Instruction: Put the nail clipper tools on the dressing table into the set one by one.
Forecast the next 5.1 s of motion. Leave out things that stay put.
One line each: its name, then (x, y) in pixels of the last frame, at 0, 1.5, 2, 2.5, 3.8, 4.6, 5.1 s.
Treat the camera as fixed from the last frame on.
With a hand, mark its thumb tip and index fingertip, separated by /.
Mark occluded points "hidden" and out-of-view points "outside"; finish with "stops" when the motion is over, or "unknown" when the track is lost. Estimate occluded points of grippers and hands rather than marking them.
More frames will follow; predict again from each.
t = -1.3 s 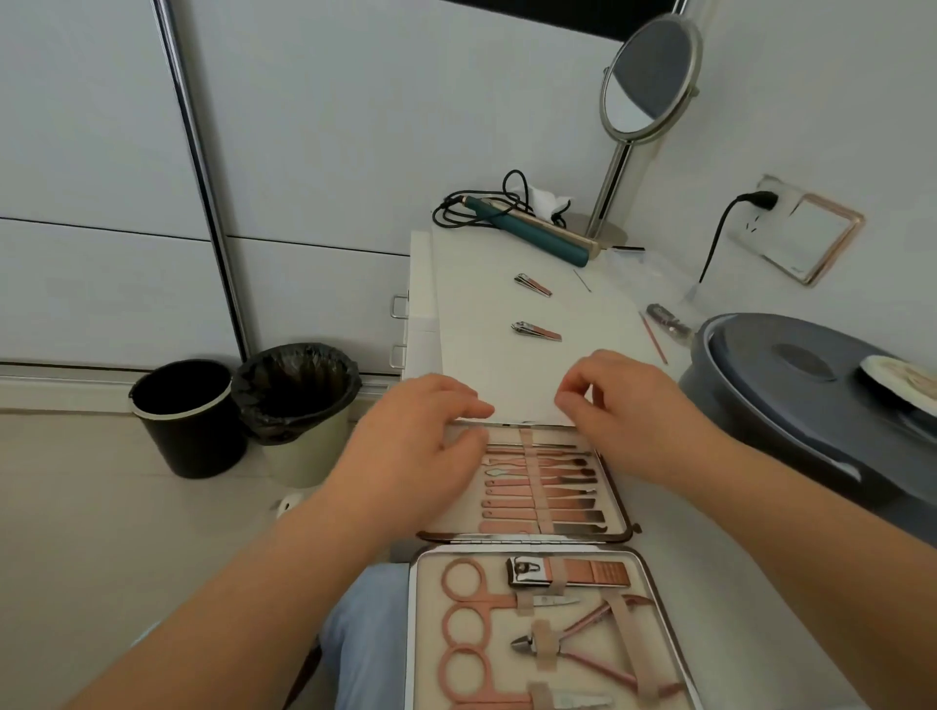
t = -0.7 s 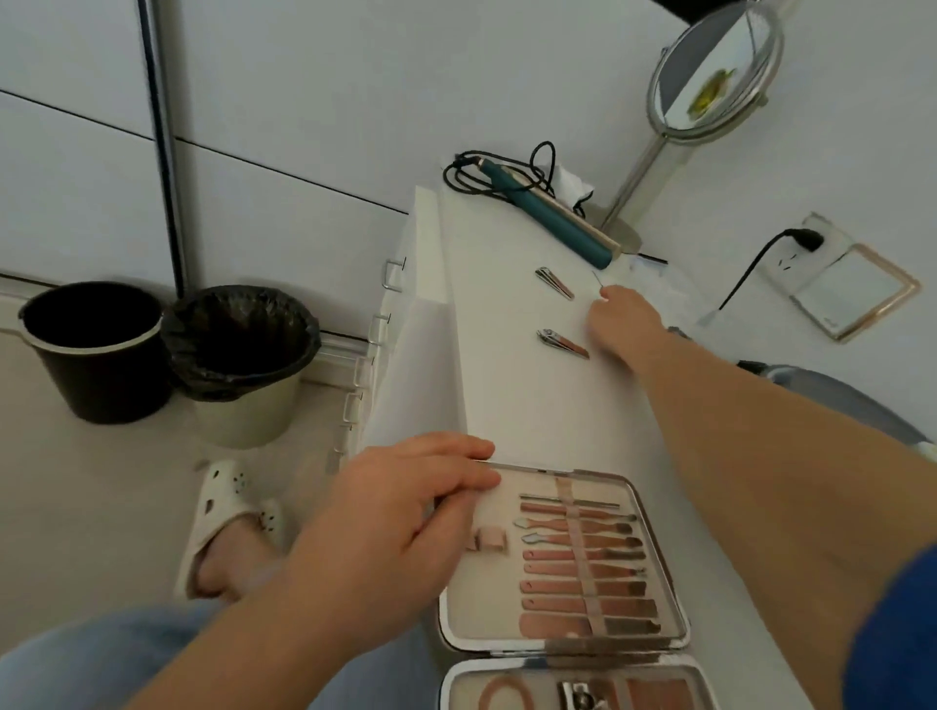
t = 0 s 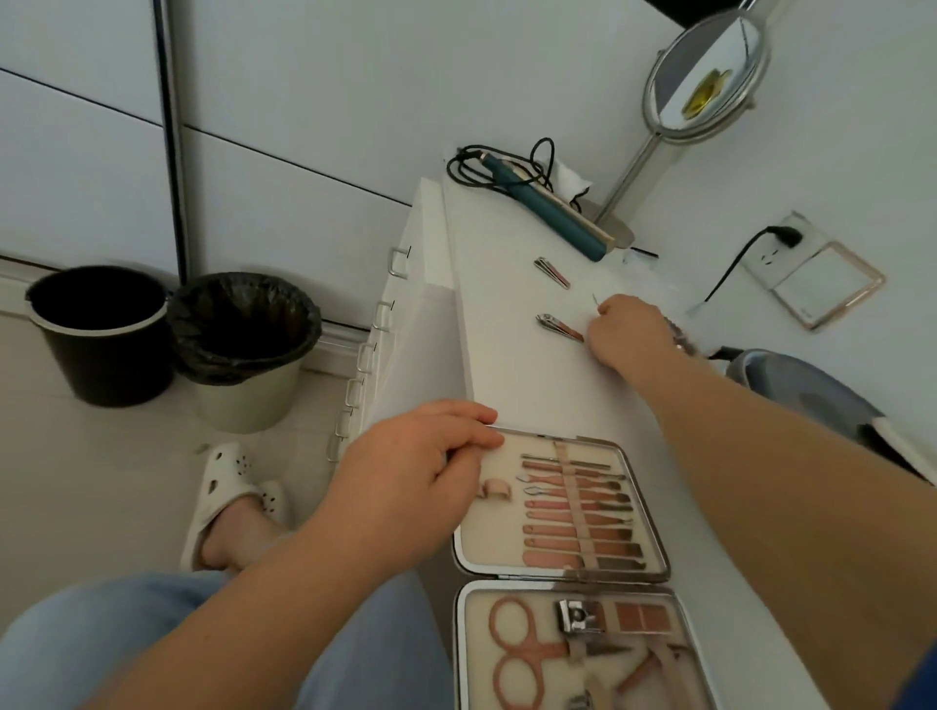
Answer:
thin silver manicure pick: (596, 302) (574, 387) (584, 443) (583, 449) (551, 447) stops
left hand: (485, 436)/(512, 434) (523, 437)/(538, 410) (589, 440)/(591, 463) (565, 461)/(573, 436) (578, 467)/(599, 433) (545, 438)/(564, 433) (517, 466)/(548, 457)
right hand: (607, 323)/(601, 321) (602, 426)/(606, 438) (640, 478)/(631, 496) (646, 451)/(647, 470) (592, 437)/(588, 448) (607, 386)/(598, 386) (612, 339)/(644, 353)

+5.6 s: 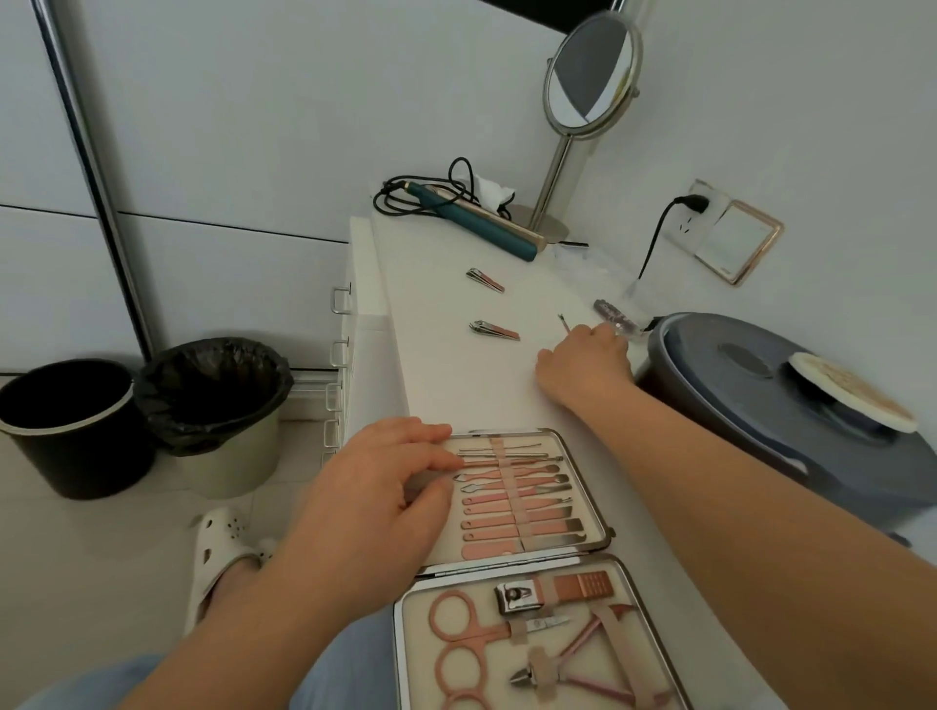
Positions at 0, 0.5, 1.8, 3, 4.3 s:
thin pink manicure stick: (565, 325) (546, 342) (581, 478) (571, 475) (533, 468)
left hand: (452, 465)/(480, 456) (450, 466)/(479, 457) (506, 524)/(523, 497) (536, 505)/(536, 437) (536, 507)/(534, 432)
right hand: (550, 348)/(580, 339) (571, 361)/(568, 367) (627, 473)/(629, 498) (619, 470)/(609, 488) (550, 454)/(544, 456)

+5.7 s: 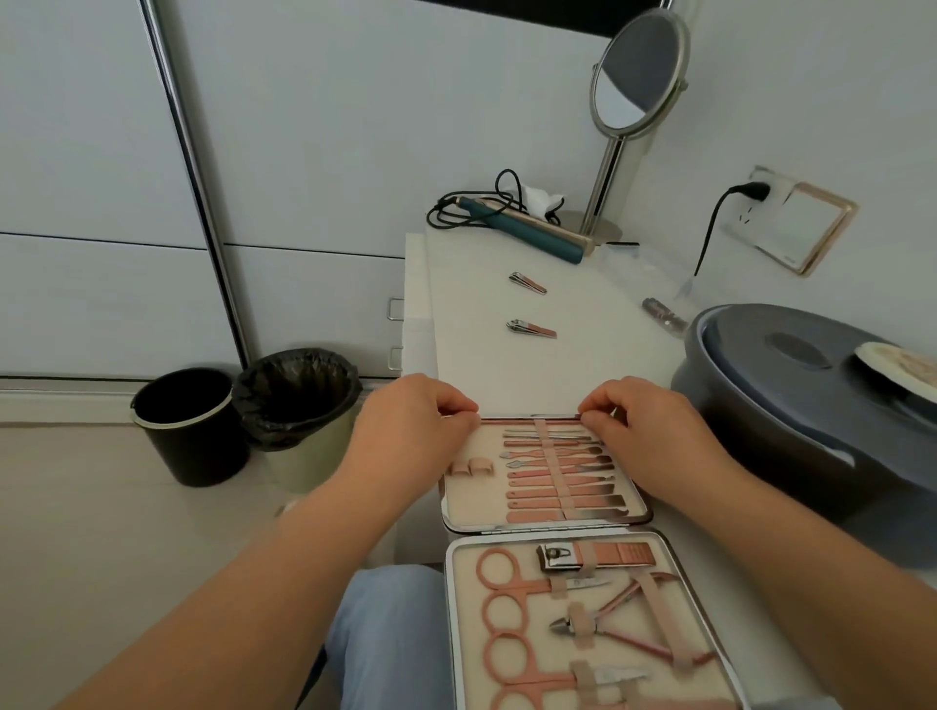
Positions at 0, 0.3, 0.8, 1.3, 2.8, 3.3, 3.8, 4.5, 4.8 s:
small pink nail clipper: (529, 283) (529, 283) (529, 283) (517, 284) (477, 471) (472, 419) (452, 431) (454, 437) (455, 439)
left hand: (473, 403)/(482, 405) (467, 436)/(472, 405) (466, 452)/(487, 450) (464, 453)/(481, 449) (484, 459)/(494, 456) (460, 481)/(462, 466) (464, 461)/(464, 431) (456, 433)/(459, 424) (452, 439)/(459, 431)
right hand: (576, 408)/(571, 410) (566, 401)/(561, 402) (523, 289)/(526, 286) (524, 283)/(540, 299) (470, 436)/(460, 430) (464, 369)/(455, 379) (439, 376)/(431, 387) (445, 381)/(432, 386) (444, 391)/(436, 393)

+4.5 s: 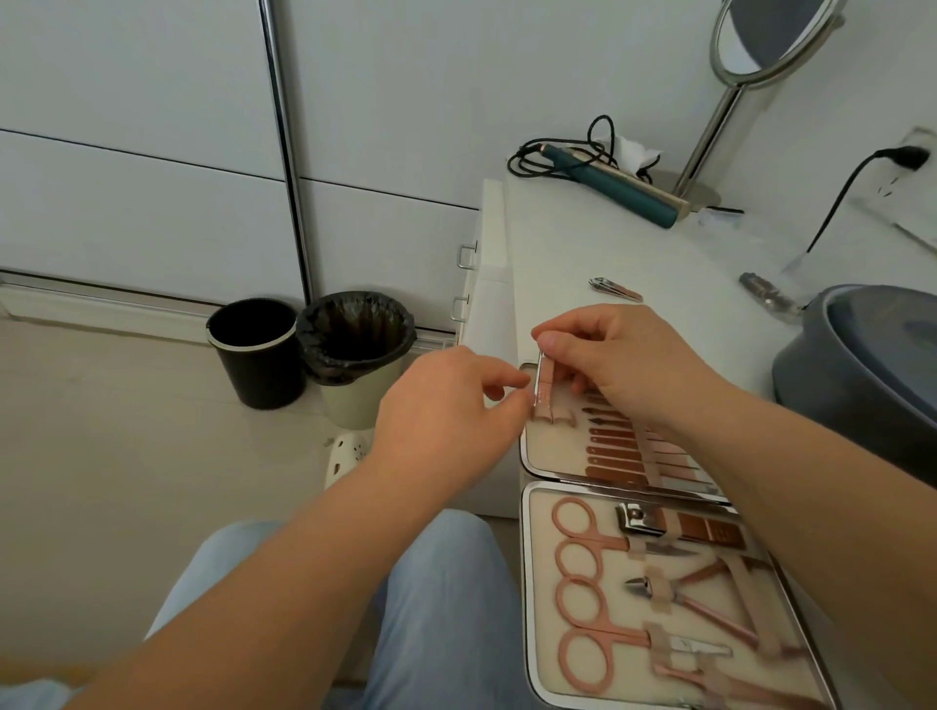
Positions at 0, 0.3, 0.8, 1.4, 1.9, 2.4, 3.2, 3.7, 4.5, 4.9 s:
small pink nail clipper: (543, 384) (544, 385) (542, 412) (550, 417) stops
small pink nail clipper: (616, 290) (616, 290) (616, 290) (616, 290) (610, 284) (614, 291) (592, 398) (571, 376) (565, 387) (566, 412)
left hand: (540, 382)/(540, 374) (535, 388)/(541, 381) (536, 389)/(542, 382) (528, 388)/(538, 380) (546, 410)/(552, 376) (547, 410)/(555, 377) (599, 426)/(588, 451) (565, 434)/(573, 433) (563, 439)/(572, 440) (564, 439)/(573, 447)
right hand: (532, 327)/(519, 331) (529, 338)/(521, 339) (523, 361)/(511, 370) (555, 340)/(547, 352) (612, 277)/(617, 266) (599, 293)/(607, 285) (589, 366)/(582, 338) (571, 331)/(556, 322) (556, 342)/(540, 342) (548, 367)/(543, 365)

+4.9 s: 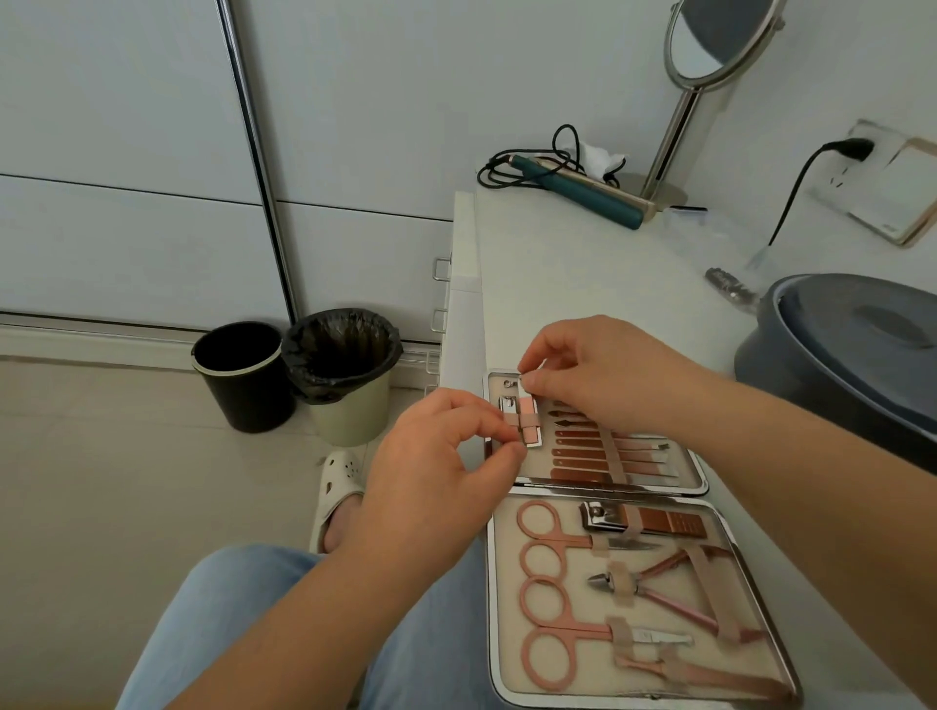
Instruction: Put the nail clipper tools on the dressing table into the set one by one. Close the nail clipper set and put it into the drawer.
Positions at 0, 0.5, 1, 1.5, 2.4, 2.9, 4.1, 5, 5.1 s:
beige manicure set case: (597, 492) (597, 492) (603, 497) (628, 468) (608, 445) (620, 459) (590, 405) (614, 411) (614, 411)
small pink nail clipper: (529, 416) (529, 441) (536, 439) (536, 439) hidden hidden hidden hidden hidden
left hand: (526, 443)/(533, 450) (510, 440)/(530, 439) (494, 611)/(531, 535) (543, 530)/(539, 486) (567, 391)/(559, 354) (623, 399)/(611, 376) (586, 461)/(594, 431) (247, 543)/(258, 520) (227, 547)/(239, 527)
right hand: (511, 373)/(507, 371) (522, 398)/(509, 398) outside/(677, 531) (803, 567)/(720, 507) (649, 394)/(644, 360) (710, 428)/(654, 374) (625, 470)/(632, 436) (464, 426)/(462, 394) (418, 372)/(423, 343)

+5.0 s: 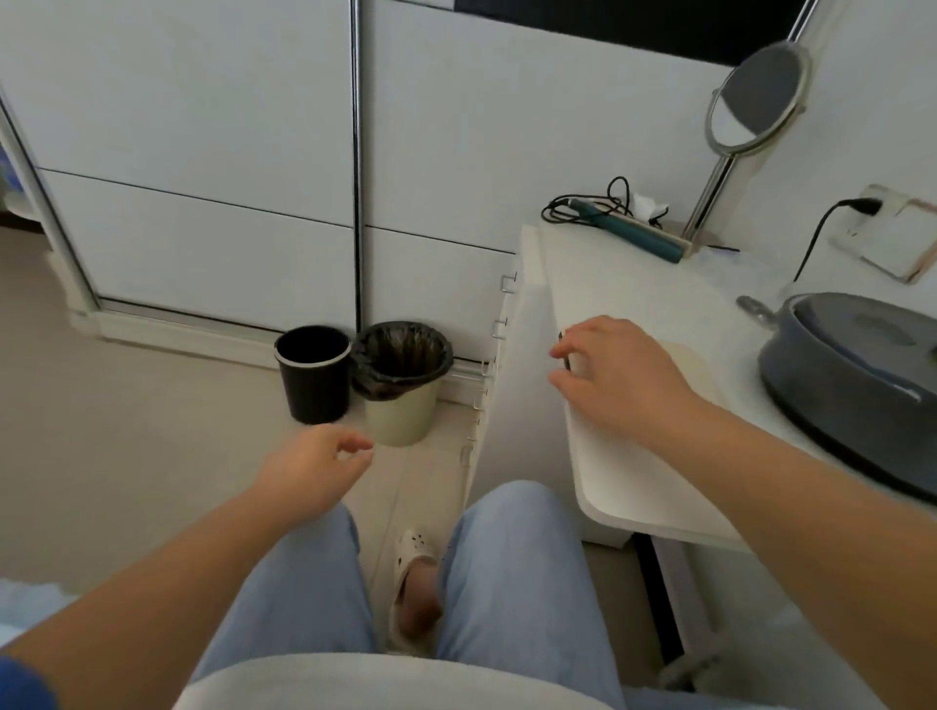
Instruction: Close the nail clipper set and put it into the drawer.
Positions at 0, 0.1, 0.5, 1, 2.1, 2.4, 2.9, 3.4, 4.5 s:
white drawer with metal handle: (515, 283) (515, 283) (515, 283) (515, 283) (515, 283) (515, 283) (515, 283) (499, 257) (477, 219)
left hand: (375, 449)/(378, 438) (349, 460)/(353, 451) (371, 451)/(368, 454) (352, 432)/(350, 443) (332, 193)/(333, 197) (397, 203)/(397, 206) (504, 257)/(500, 269) (481, 255)/(480, 259) (440, 203)/(429, 216)
right hand: (552, 365)/(548, 347) (516, 330)/(516, 315) (493, 302)/(494, 279) (493, 310)/(505, 309) (481, 281)/(479, 301) (476, 267)/(480, 285) (505, 283)/(506, 280) (475, 278)/(474, 270) (421, 228)/(419, 235)

